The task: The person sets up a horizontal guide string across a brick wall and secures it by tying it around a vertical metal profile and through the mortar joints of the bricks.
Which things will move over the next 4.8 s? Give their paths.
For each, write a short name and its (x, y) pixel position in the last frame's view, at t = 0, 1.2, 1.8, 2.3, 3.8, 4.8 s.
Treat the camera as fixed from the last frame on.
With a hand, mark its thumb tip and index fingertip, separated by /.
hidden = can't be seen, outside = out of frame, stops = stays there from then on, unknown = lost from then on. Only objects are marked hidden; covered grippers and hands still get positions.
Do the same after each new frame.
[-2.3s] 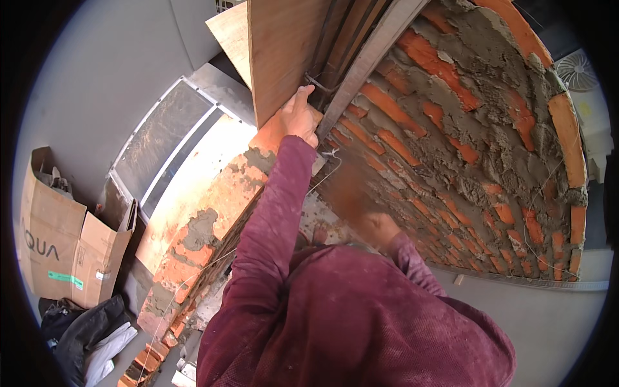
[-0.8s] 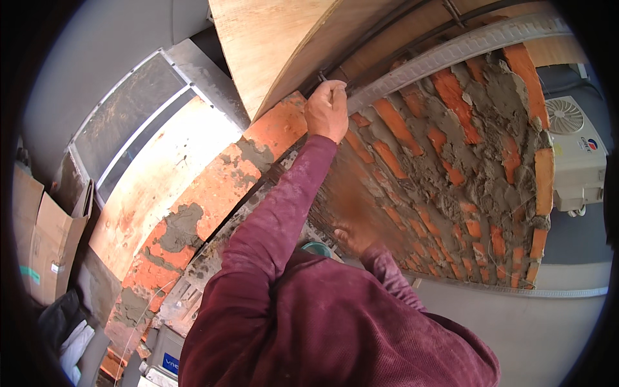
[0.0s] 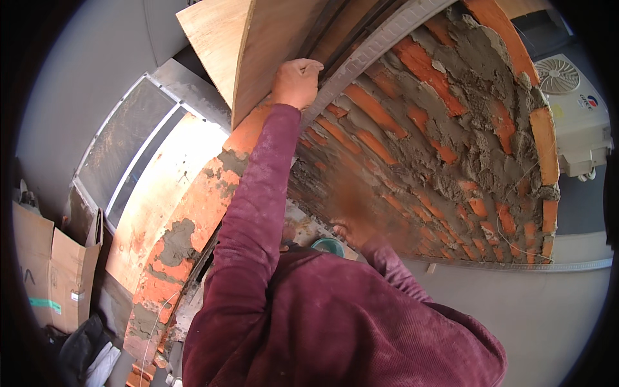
white guide string: (179, 293) (297, 185) (294, 200) (289, 198) (321, 200) (320, 205)
left hand: (313, 65)/(317, 67) (295, 68)/(292, 67) (271, 80)/(273, 79) (274, 75)/(277, 72) (315, 83)/(319, 86) (302, 84)/(309, 82)
right hand: (335, 229)/(333, 221) (331, 127)/(321, 109) (325, 132)/(314, 120) (327, 149)/(312, 140) (325, 223)/(324, 216) (320, 70)/(323, 67)

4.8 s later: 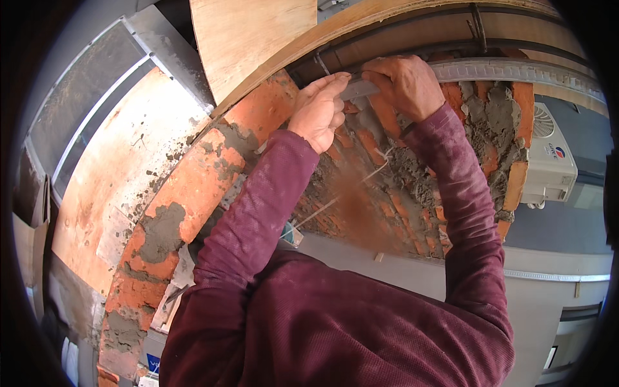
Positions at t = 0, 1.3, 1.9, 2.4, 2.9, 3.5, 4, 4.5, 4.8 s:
white guide string: (334, 201) (343, 191) (352, 190) (348, 187) (340, 178) (277, 174) (286, 134) stops
left hand: (344, 79)/(347, 77) (355, 68)/(355, 66) (357, 74)/(352, 68) (339, 76)/(331, 69) (345, 65)/(339, 60) (338, 59)/(332, 56) (338, 62)/(334, 55) (335, 60)/(331, 58) (331, 62)/(327, 61)
right hand: (369, 73)/(368, 69) (452, 106)/(449, 95) (400, 178)/(395, 172) (381, 194)/(374, 183) (385, 190)/(377, 179) (371, 105)/(357, 92) (368, 81)/(363, 83) (363, 86)/(360, 89) (348, 97)/(337, 105)

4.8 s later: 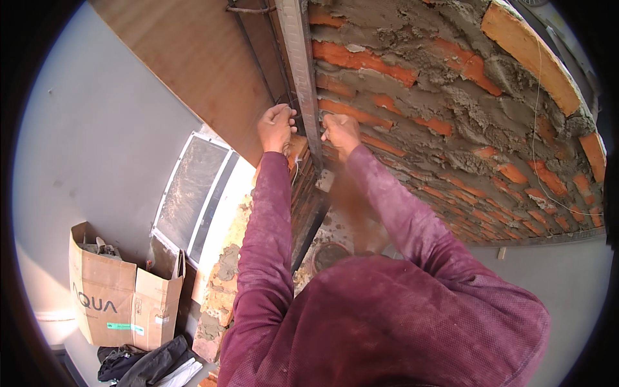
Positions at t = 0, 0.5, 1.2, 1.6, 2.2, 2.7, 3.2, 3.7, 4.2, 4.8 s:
white guide string: (295, 174) (216, 376) (214, 377) outside (241, 307) (250, 306) (242, 316) (247, 320) (244, 271) (200, 376)
left hand: (288, 107)/(289, 106) (296, 106)/(299, 106) (294, 122)/(297, 118) (296, 122)/(298, 115) (300, 149)/(301, 149) (255, 297)/(250, 295) (240, 338)/(232, 337) (243, 343)/(238, 344) (230, 311)/(214, 300) (296, 130)/(288, 129)
right hand: (327, 117)/(325, 129) (342, 135)/(351, 145) (384, 150)/(386, 157) (358, 116)/(359, 124) (350, 109)/(348, 114) (339, 108)/(335, 113) (336, 99)/(329, 104) (335, 101)/(328, 106) (344, 122)/(335, 123) (346, 118)/(337, 119)

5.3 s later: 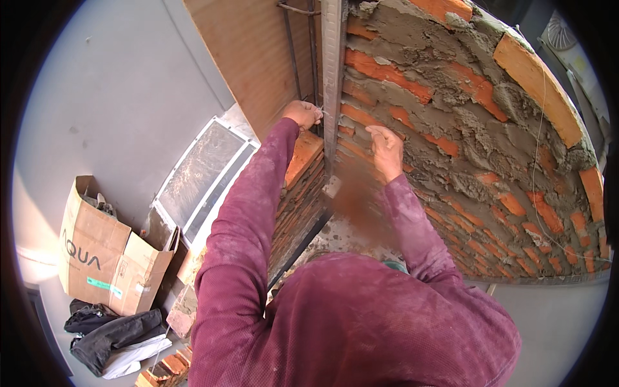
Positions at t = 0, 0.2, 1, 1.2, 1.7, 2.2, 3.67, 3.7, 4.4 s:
white guide string: (164, 339) (163, 343) (166, 337) (168, 336) (231, 214) (237, 259) (163, 260) stops
left hand: (319, 112)/(318, 116) (320, 107)/(320, 111) (322, 106)/(322, 107) (325, 106)/(324, 106) (346, 131)/(337, 134) (331, 142)/(328, 139) (322, 367)/(321, 364) (322, 366)/(321, 363) (339, 345)/(332, 352)
right hand: (375, 133)/(368, 130) (379, 141)/(373, 139) (352, 154)/(352, 158) (353, 149)/(353, 153) (357, 155)/(355, 154) (347, 144)/(346, 146) (306, 289)/(311, 282) (303, 292)/(308, 286) (290, 308)/(281, 309)

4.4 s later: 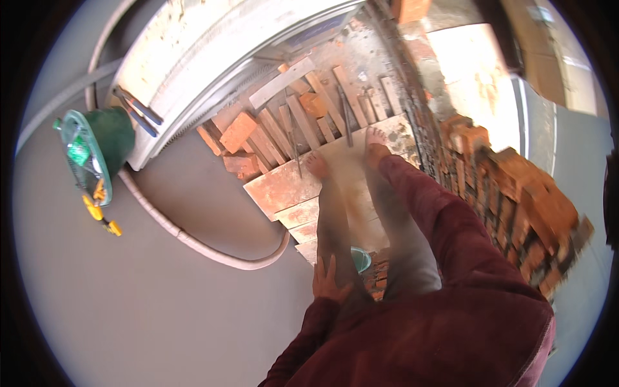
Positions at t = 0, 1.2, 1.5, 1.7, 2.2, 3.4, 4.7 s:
metal hammer: (346, 116) (135, 99) (125, 112) (130, 122) (130, 122) hidden hidden
left hand: (353, 286)/(333, 259) (336, 272)/(318, 247) (324, 271)/(309, 250) (307, 264)/(298, 246) (246, 115)/(238, 89) unknown
right hand: (369, 146)/(373, 131) (182, 107)/(181, 97) (185, 133)/(183, 124) (318, 207)/(320, 198) (443, 238)/(441, 226) unknown

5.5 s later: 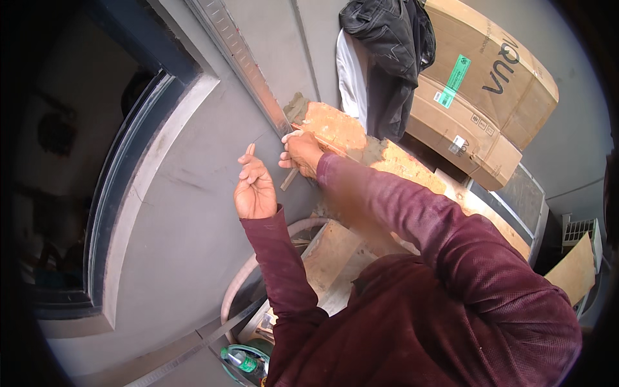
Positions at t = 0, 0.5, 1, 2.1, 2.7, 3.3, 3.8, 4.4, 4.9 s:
white guide string: (334, 147) (342, 140) (329, 111) (269, 79) (275, 88) (323, 108) (329, 125) (309, 124) (304, 115)
left hand: (245, 167)/(250, 144) (275, 161)/(271, 150) (225, 126)/(237, 118) (228, 126)/(233, 112) (224, 127)/(231, 113) (240, 121)/(247, 117) (233, 119)/(242, 117) (227, 135)/(233, 128) (228, 136)/(234, 128)
right hand: (288, 141)/(284, 141) (290, 88)/(291, 93) (268, 50)/(265, 58) (297, 85)/(300, 89) (288, 117)/(292, 118) (262, 159)/(263, 141) (254, 163)/(259, 158) (247, 117)/(249, 126) (238, 108)/(243, 119)

